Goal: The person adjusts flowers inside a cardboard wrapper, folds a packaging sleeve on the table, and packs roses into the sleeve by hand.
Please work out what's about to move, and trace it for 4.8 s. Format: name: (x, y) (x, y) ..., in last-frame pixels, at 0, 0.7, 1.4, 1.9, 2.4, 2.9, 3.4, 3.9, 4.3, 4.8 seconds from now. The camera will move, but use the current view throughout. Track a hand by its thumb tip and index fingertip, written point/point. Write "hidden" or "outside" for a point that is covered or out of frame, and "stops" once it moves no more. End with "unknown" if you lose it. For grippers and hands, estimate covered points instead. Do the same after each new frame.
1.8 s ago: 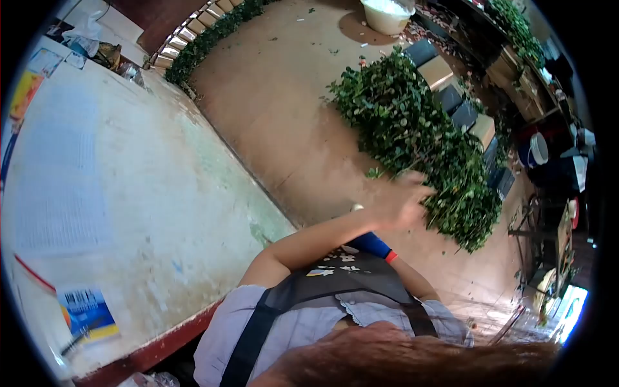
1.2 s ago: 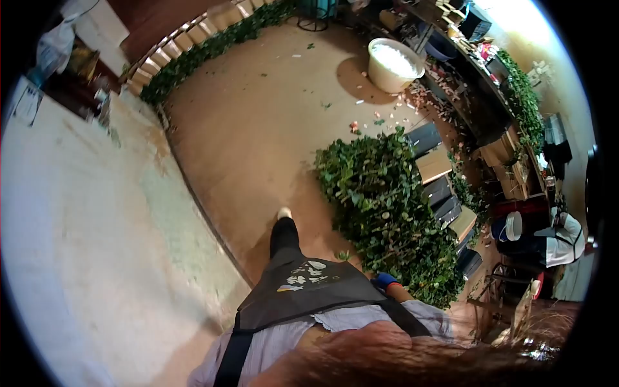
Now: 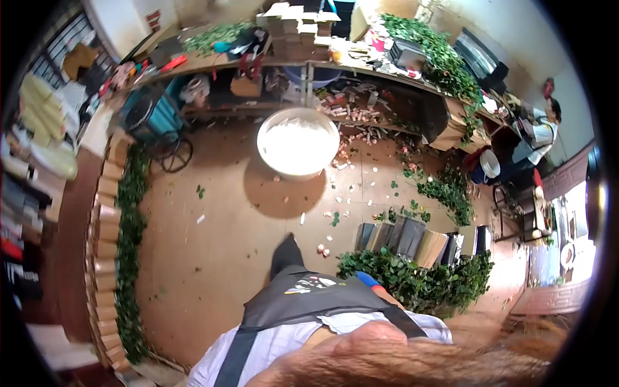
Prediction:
left hand: (244, 310)/(240, 311) (316, 165)/(312, 168) (378, 95)/(375, 97) (390, 57)/(393, 66) (384, 54)/(386, 58) (376, 42)/(376, 46) (382, 47)/(380, 50) (404, 47)/(399, 49) (384, 40)/(379, 42) (399, 43)/(402, 46)
right hand: (347, 278)/(349, 279) (380, 214)/(380, 218) (411, 127)/(410, 130) (420, 46)/(416, 45) (424, 47)/(423, 46) (415, 41)/(413, 38) (420, 44)/(418, 42) (421, 42)/(419, 40) (418, 42)/(415, 40) (401, 39)/(397, 41)

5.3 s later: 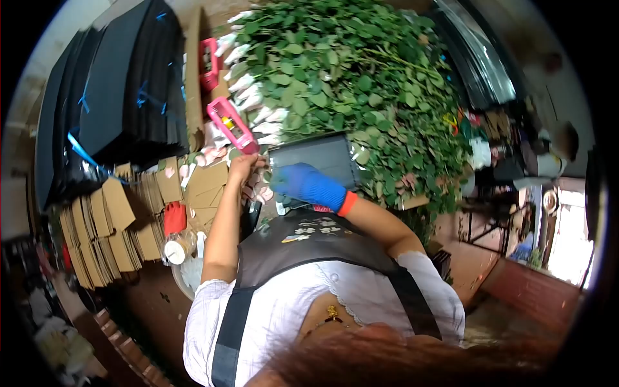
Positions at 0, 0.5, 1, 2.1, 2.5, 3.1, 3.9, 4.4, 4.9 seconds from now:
pink rose bouquet in black cardboard wrapper: (313, 164) (319, 172) (311, 165) (348, 176) (402, 227) (441, 354) (422, 355) (418, 340) (381, 307)
left hand: (254, 151)/(259, 156) (358, 128)/(358, 120) (340, 143)/(353, 130) (275, 179)/(293, 174) (374, 236)/(398, 214) (420, 377)/(458, 364) (417, 364)/(447, 356) (403, 344)/(428, 338) (424, 305)/(412, 311)
right hand: (275, 188)/(276, 186) (386, 171)/(374, 174) (348, 190)/(348, 187) (306, 237)/(330, 228) (439, 269)/(438, 257) (447, 362)/(452, 353) (418, 367)/(431, 362) (427, 353)/(431, 343) (405, 298)/(401, 296)

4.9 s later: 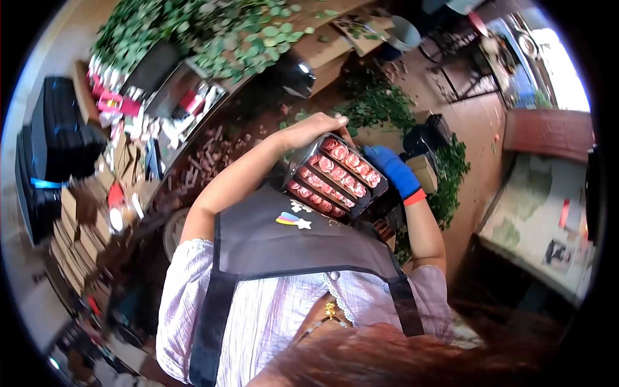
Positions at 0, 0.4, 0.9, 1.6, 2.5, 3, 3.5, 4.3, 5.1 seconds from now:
pink rose bouquet in black cardboard wrapper: (335, 176) (294, 154) (236, 130) (256, 136) (295, 140) (290, 138) (290, 140) (289, 148) (285, 147)
metal tweezers: hidden hidden hidden hidden (345, 85) (285, 140) (279, 146) (274, 160) (297, 152)
left hand: (346, 118)/(349, 145) (262, 103)/(275, 115) (104, 100)/(104, 101) (119, 71)/(113, 57) (303, 90)/(308, 108) (302, 87)/(306, 105) (299, 89)/(306, 105) (296, 97)/(304, 112) (293, 98)/(302, 114)
right hand: (361, 150)/(359, 152) (280, 106)/(282, 110) (219, 86)/(224, 88) (234, 86)/(247, 70) (324, 78)/(327, 69) (275, 144)/(270, 130) (271, 150)/(266, 138) (267, 162)/(262, 150) (289, 150)/(289, 138)

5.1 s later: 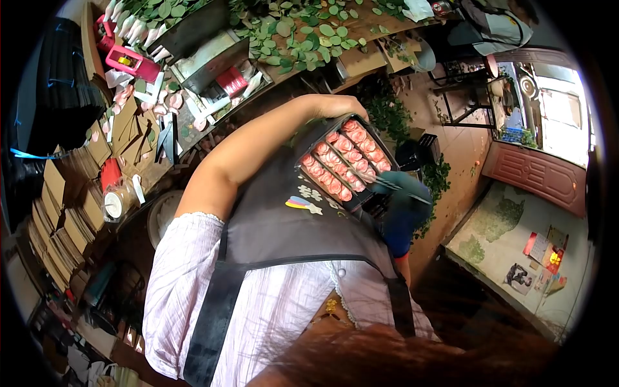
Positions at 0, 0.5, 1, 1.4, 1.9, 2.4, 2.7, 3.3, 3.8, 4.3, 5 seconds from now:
metal tweezers: (399, 189) (398, 124) (401, 188) (373, 188) (371, 182) (364, 179) (361, 178) (364, 182) (365, 181) (386, 182) (438, 172)
left hand: (366, 120)/(364, 133) (380, 123)/(370, 127) (376, 115)/(366, 121) (379, 110)/(368, 119) (378, 111)/(368, 119) (377, 112)/(367, 120) (377, 113)/(368, 120) (377, 116)/(367, 122) (377, 116)/(367, 122) (375, 114)/(366, 120) (374, 112)/(368, 117)
right hand: (392, 185)/(391, 173) (402, 121)/(397, 110) (379, 175)/(382, 163) (356, 181)/(362, 168) (355, 178)/(362, 165) (351, 176)/(357, 162) (349, 177)/(353, 163) (351, 180)/(355, 168) (350, 178)/(354, 166) (373, 175)/(373, 166) (437, 166)/(435, 154)

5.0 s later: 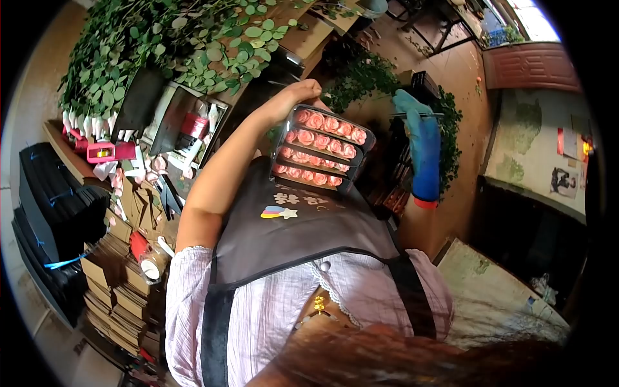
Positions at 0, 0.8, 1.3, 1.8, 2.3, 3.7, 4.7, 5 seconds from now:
pink rose bouquet in black cardboard wrapper: (322, 148) (317, 147) (314, 116) (277, 166) (273, 169) (273, 157) (282, 160) (282, 162)
metal tweezers: (417, 115) (388, 146) (353, 40) (217, 89) (294, 71) (284, 106) (292, 109) (290, 110)
left hand: (318, 89)/(315, 96) (310, 102)/(317, 108) (257, 123)/(257, 102) (244, 93)/(257, 91) (281, 112)/(296, 106) (287, 99)/(294, 102) (296, 101)/(314, 101) (296, 103)/(315, 102)
right hand: (412, 110)/(405, 97) (384, 156)/(376, 145) (348, 52)/(327, 52) (224, 98)/(217, 107) (287, 64)/(275, 60) (266, 120)/(257, 103) (278, 120)/(268, 103) (273, 122)/(265, 107)

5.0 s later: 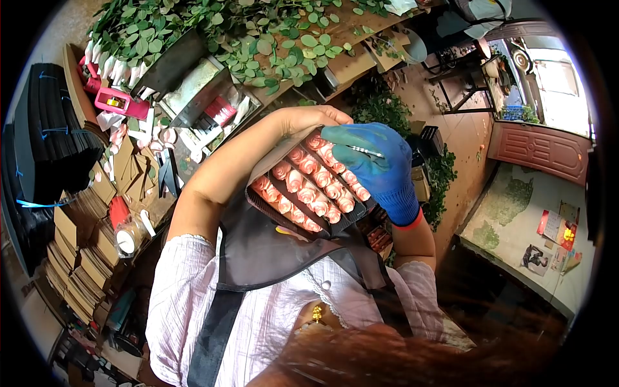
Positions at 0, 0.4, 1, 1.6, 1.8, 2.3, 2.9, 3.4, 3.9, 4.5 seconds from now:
pink rose bouquet in black cardboard wrapper: (309, 184) (308, 186) (310, 190) (315, 195) stops
metal tweezers: (357, 149) (358, 149) (402, 110) (403, 149) (373, 178) (366, 175) (369, 173) (364, 172) stops
left hand: (343, 134)/(358, 139) (343, 135)/(354, 143) (349, 129)/(352, 138) (356, 134)/(343, 139) (358, 134)/(346, 140) (356, 139)/(349, 142) stops
right hand: (336, 153)/(334, 135) (339, 154)/(334, 140) (413, 112)/(400, 97) (420, 140)/(407, 122) (353, 181)/(351, 156) (347, 182)/(342, 158) (351, 180)/(342, 158) (347, 179)/(336, 156) stops

